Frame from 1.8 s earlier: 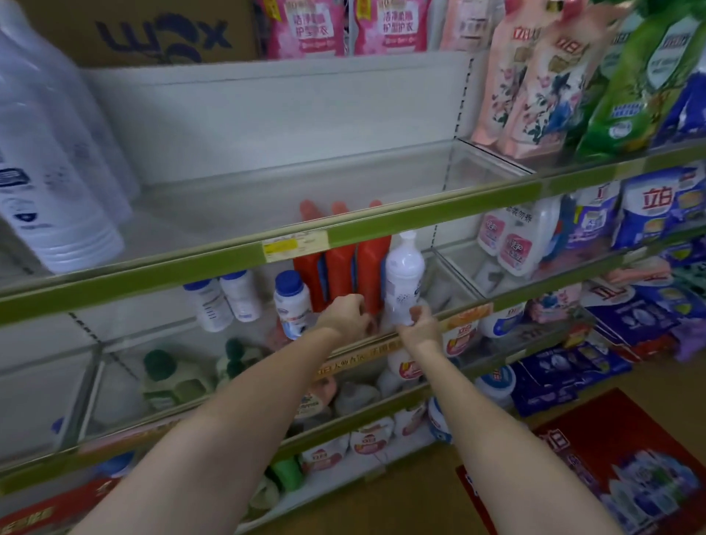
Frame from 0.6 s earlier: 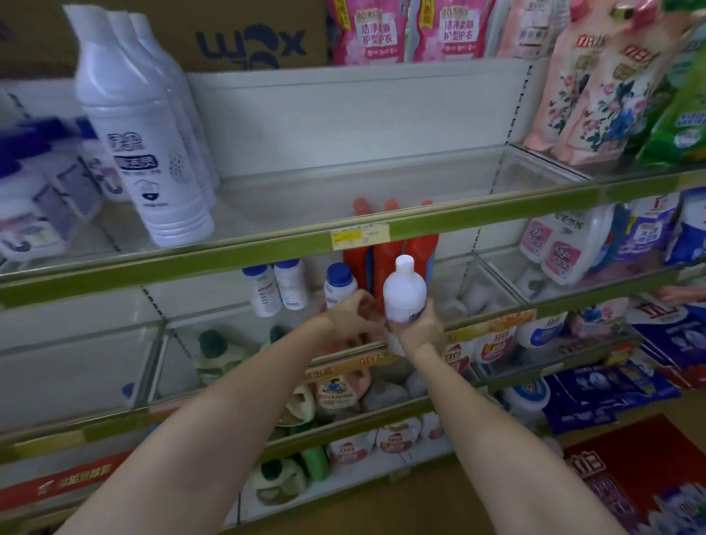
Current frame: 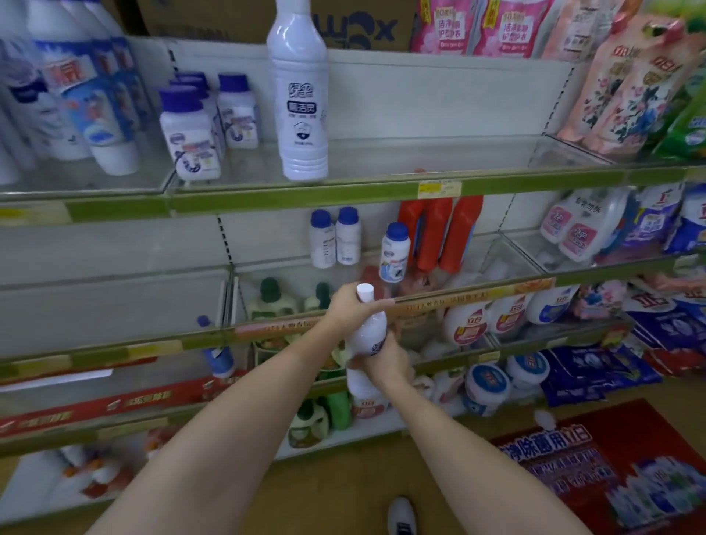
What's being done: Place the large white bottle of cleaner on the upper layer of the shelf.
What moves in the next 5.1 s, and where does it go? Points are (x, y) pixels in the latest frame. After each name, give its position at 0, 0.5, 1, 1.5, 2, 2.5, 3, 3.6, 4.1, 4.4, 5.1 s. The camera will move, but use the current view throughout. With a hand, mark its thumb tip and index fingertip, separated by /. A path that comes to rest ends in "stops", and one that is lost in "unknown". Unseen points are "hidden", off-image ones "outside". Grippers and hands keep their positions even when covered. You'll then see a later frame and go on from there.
large white cleaner bottle: (366, 339) (320, 373) (314, 359) (310, 360) (301, 357) (322, 225) (366, 87) (348, 89) (334, 82) (331, 84) (334, 78)
left hand: (394, 302)/(368, 304) (326, 316)/(317, 317) (313, 287)/(296, 301) (315, 293)/(297, 305) (298, 291)/(288, 297) (337, 140)/(329, 144) outside (375, 44)/(360, 10) (349, 50)/(347, 25) (343, 52)/(333, 11) (353, 51)/(359, 52)
right hand: (344, 358)/(376, 338) (294, 413)/(317, 360) (292, 393)/(319, 358) (281, 386)/(319, 359) (278, 384)/(312, 349) (303, 249)/(331, 226) (341, 109)/(379, 96) (333, 112)/(351, 107) (318, 105)/(341, 108) (315, 114)/(338, 110) (338, 120)/(347, 125)

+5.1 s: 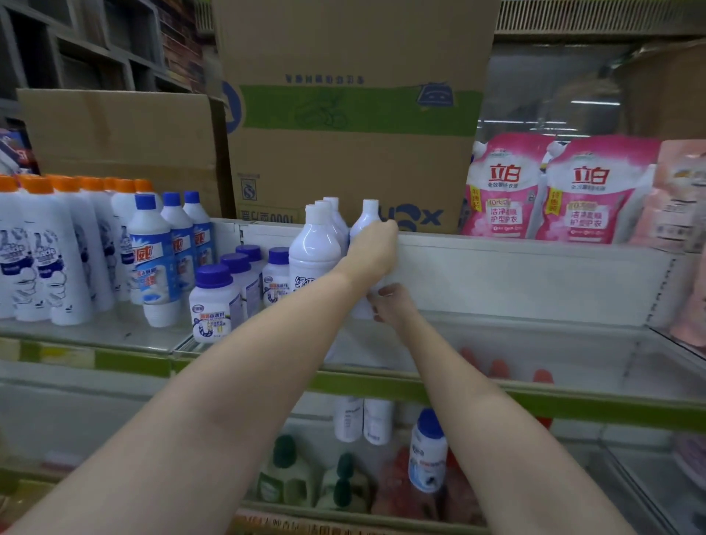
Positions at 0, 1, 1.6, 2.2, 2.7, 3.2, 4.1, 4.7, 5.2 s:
small white bottle with blue cap: (428, 451) (428, 451) (426, 451) (425, 450) (402, 458) outside outside outside outside
left hand: (378, 244)/(386, 244) (343, 459)/(344, 458) (386, 457)/(382, 455) (389, 453)/(386, 449) (361, 460)/(358, 456) (309, 503)/(307, 498) outside outside outside
right hand: (367, 295)/(377, 300) (401, 475)/(401, 492) (421, 467)/(442, 456) (408, 450)/(439, 440) (384, 468)/(407, 449) (342, 511)/(349, 529) outside outside (317, 502)/(342, 499)

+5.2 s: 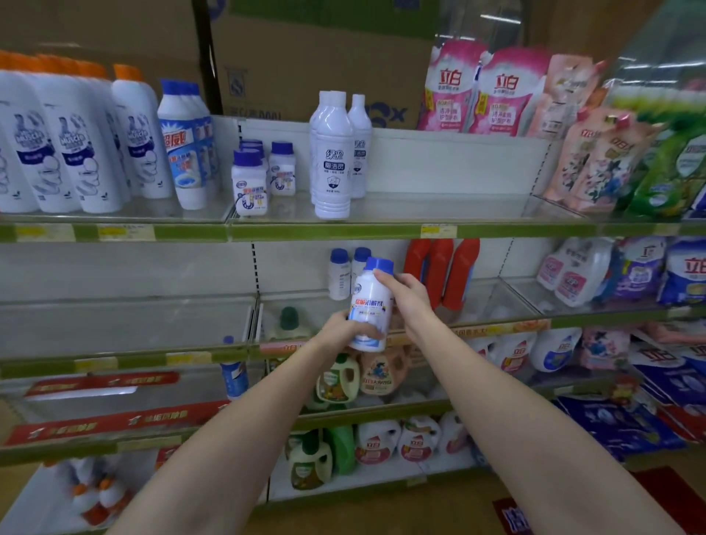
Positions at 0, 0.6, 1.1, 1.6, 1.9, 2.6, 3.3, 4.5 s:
small white bottle with blue cap: (372, 306) (412, 168) (403, 175) (397, 168) stops
left hand: (381, 341)/(378, 325) (426, 206)/(403, 186) (419, 204)/(398, 187) (406, 193)/(398, 182) (404, 188)/(392, 183) (395, 188)/(394, 188) (385, 256)/(377, 264) (368, 275)/(361, 268)
right hand: (374, 274)/(382, 280) (417, 147)/(425, 143) (402, 161)/(411, 153) (397, 157)/(402, 149) (395, 156)/(396, 148) (404, 175)/(409, 180) (416, 257)/(419, 260) (383, 297)/(381, 293)

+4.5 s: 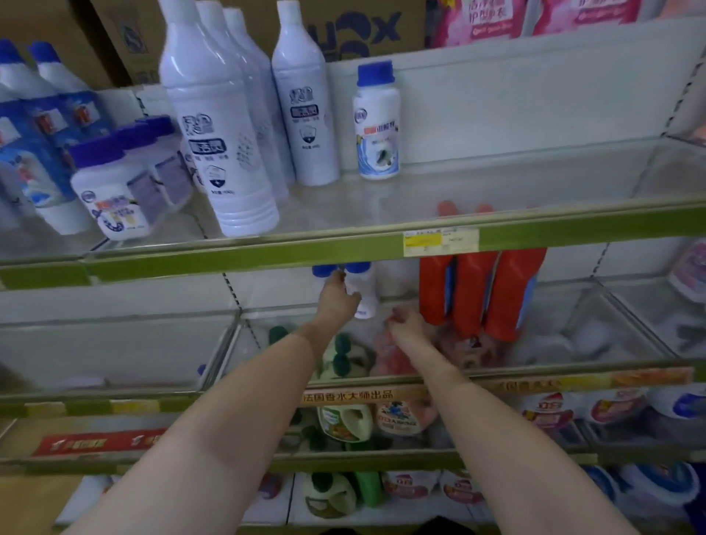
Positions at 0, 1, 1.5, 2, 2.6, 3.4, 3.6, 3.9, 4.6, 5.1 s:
small white bottle with blue cap: (362, 290) (383, 305) (329, 349) (277, 379) (219, 379) (228, 358) (234, 358) (226, 358) (239, 270) (318, 143)
left hand: (356, 296)/(349, 284) (400, 300)/(370, 292) (341, 324)/(328, 323) (275, 331)/(288, 352) (242, 347)/(247, 351) (237, 330)/(252, 328) (249, 331)/(251, 330) (234, 328)/(245, 319) (266, 245)/(255, 215) (351, 97)/(325, 83)
right hand: (388, 321)/(387, 314) (402, 322)/(406, 317) (330, 374)/(350, 347) (270, 400)/(331, 372) (205, 427)/(261, 376) (211, 410)/(251, 372) (218, 410)/(273, 365) (200, 408)/(242, 378) (306, 312)/(291, 284) (376, 207)/(366, 189)

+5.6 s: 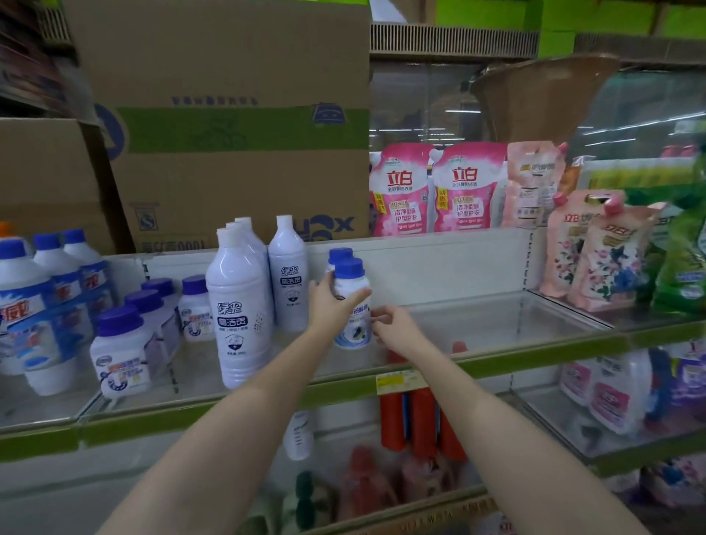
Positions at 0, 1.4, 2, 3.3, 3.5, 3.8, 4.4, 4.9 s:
small white bottle with blue cap: (298, 434) (298, 434) (298, 434) (298, 428) (300, 431) (283, 454) (279, 489) outside
left hand: (373, 291)/(349, 279) (328, 330)/(326, 339) (237, 494)/(238, 494) (298, 443)/(278, 423) (295, 449)/(289, 429) (306, 433)/(280, 425) (289, 463)/(275, 458) (228, 526)/outside
right hand: (372, 324)/(369, 319) (375, 338)/(377, 339) (309, 510)/(308, 508) (304, 451)/(310, 427) (304, 447)/(309, 429) (308, 457)/(302, 454) (308, 503)/(299, 499) outside

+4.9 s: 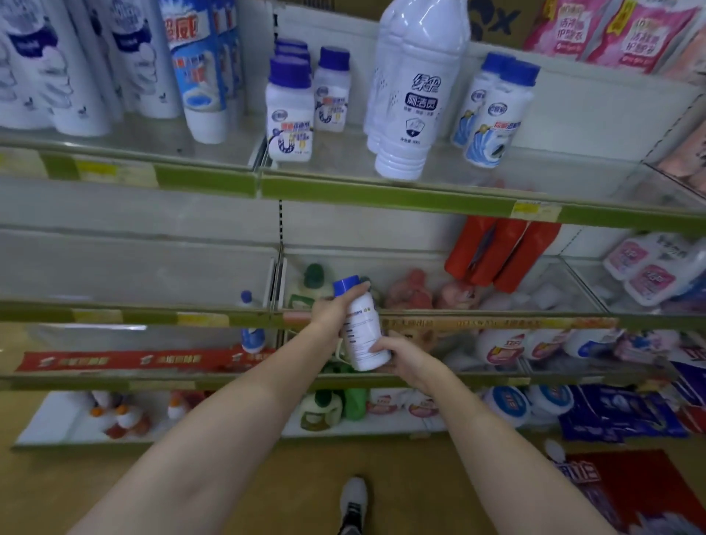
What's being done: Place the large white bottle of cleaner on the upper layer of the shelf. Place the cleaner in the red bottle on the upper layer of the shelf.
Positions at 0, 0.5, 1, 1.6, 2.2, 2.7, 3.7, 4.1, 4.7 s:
small white bottle with blue cap: (360, 324) (372, 361) (377, 336) (396, 316) (465, 272) (584, 120) (545, 134) (544, 134) (539, 137)
left hand: (372, 284)/(357, 298) (379, 316)/(368, 339) (395, 303)/(369, 315) (404, 266)/(396, 286) (500, 221)/(468, 227) (655, 64)/(600, 61) (582, 94)/(549, 98) (590, 88)/(555, 92) (504, 180)/(497, 184)
right hand: (367, 351)/(362, 340) (370, 384)/(364, 374) (370, 370)/(392, 343) (380, 349)/(381, 336) (436, 309)/(434, 284) (527, 170)/(552, 153) (513, 167)/(532, 169) (509, 168)/(523, 171) (528, 221)/(534, 209)

